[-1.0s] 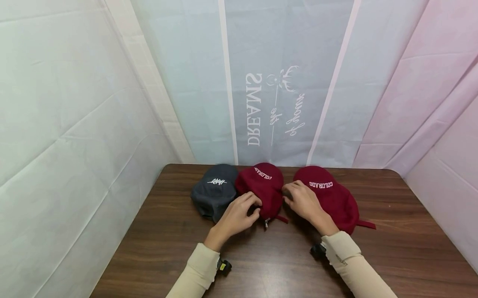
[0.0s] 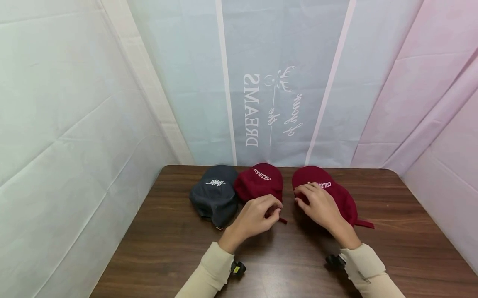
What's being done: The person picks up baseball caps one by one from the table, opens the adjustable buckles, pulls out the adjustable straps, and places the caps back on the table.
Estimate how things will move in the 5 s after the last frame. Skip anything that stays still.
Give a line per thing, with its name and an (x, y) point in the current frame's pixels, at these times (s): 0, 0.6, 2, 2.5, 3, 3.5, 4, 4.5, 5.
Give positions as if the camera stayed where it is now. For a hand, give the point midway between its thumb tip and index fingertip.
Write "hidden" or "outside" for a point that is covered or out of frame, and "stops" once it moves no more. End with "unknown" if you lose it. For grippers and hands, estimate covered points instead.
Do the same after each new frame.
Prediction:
burgundy Colorado baseball cap: (328, 195) (328, 195) (323, 199) (323, 200) (321, 200) (318, 197) (316, 195) (314, 194) (311, 195)
left hand: (284, 211) (304, 214) (324, 220) (319, 218) (314, 213) (314, 207) (311, 203) (309, 196) (306, 191)
right hand: (301, 197) (316, 204) (331, 221) (329, 223) (336, 226) (337, 219) (334, 211) (332, 203) (331, 195)

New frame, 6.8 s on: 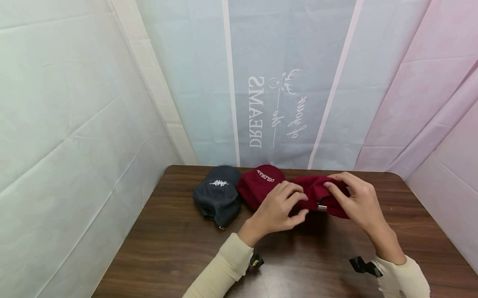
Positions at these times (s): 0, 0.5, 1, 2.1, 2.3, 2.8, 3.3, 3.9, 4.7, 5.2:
burgundy Colorado baseball cap: (315, 195) (316, 193) (315, 192) (313, 184) (312, 185) (304, 214) (295, 212) (288, 217) (290, 221) (288, 222)
left hand: (311, 205) (310, 206) (306, 203) (303, 193) (303, 192) (298, 190) (287, 192) (282, 194) (301, 196) (302, 199)
right hand: (333, 184) (334, 184) (334, 181) (329, 192) (331, 189) (329, 187) (318, 192) (309, 197) (305, 195) (302, 197)

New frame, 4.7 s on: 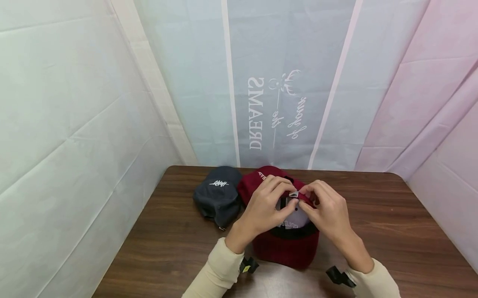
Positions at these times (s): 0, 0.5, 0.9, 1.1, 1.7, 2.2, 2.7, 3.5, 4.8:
burgundy Colorado baseball cap: (289, 222) (288, 223) (287, 224) (286, 225) (286, 225) (285, 225) (284, 226) (283, 229) (283, 232)
left hand: (300, 197) (301, 200) (298, 200) (297, 199) (290, 195) (289, 195) (286, 199) (281, 200) (283, 201)
right hand: (304, 196) (302, 198) (302, 199) (302, 200) (303, 200) (304, 200) (302, 198) (298, 199) (292, 195)

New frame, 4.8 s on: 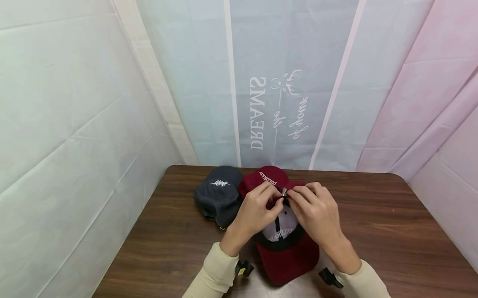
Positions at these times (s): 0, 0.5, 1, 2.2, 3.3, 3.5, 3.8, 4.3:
left hand: (285, 201) (282, 202) (277, 200) (281, 196) (278, 198) (278, 197) (277, 197) (272, 196)

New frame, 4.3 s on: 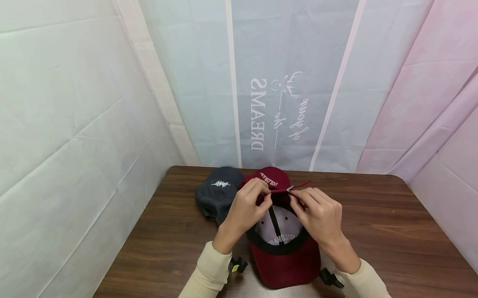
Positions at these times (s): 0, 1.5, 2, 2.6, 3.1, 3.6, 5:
left hand: (272, 195) (283, 196) (281, 196) (271, 192) (272, 194) (275, 198) (282, 201)

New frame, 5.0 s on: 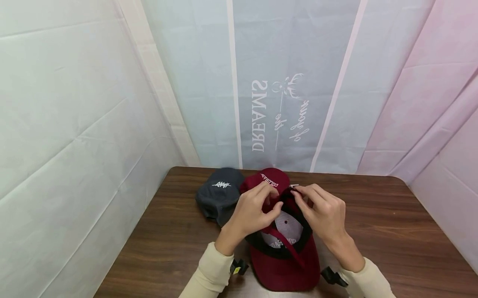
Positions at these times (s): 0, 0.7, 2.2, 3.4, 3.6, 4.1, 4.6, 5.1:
burgundy Colorado baseball cap: (282, 238) (283, 240) (270, 234) (288, 225) (292, 222) (298, 216) (306, 211) (312, 206)
left hand: (282, 202) (283, 199) (260, 184) (266, 186) (269, 185) (274, 187) (279, 189) (287, 190)
right hand: (299, 191) (299, 196) (298, 219) (318, 215) (321, 213) (331, 206) (340, 199) (351, 194)

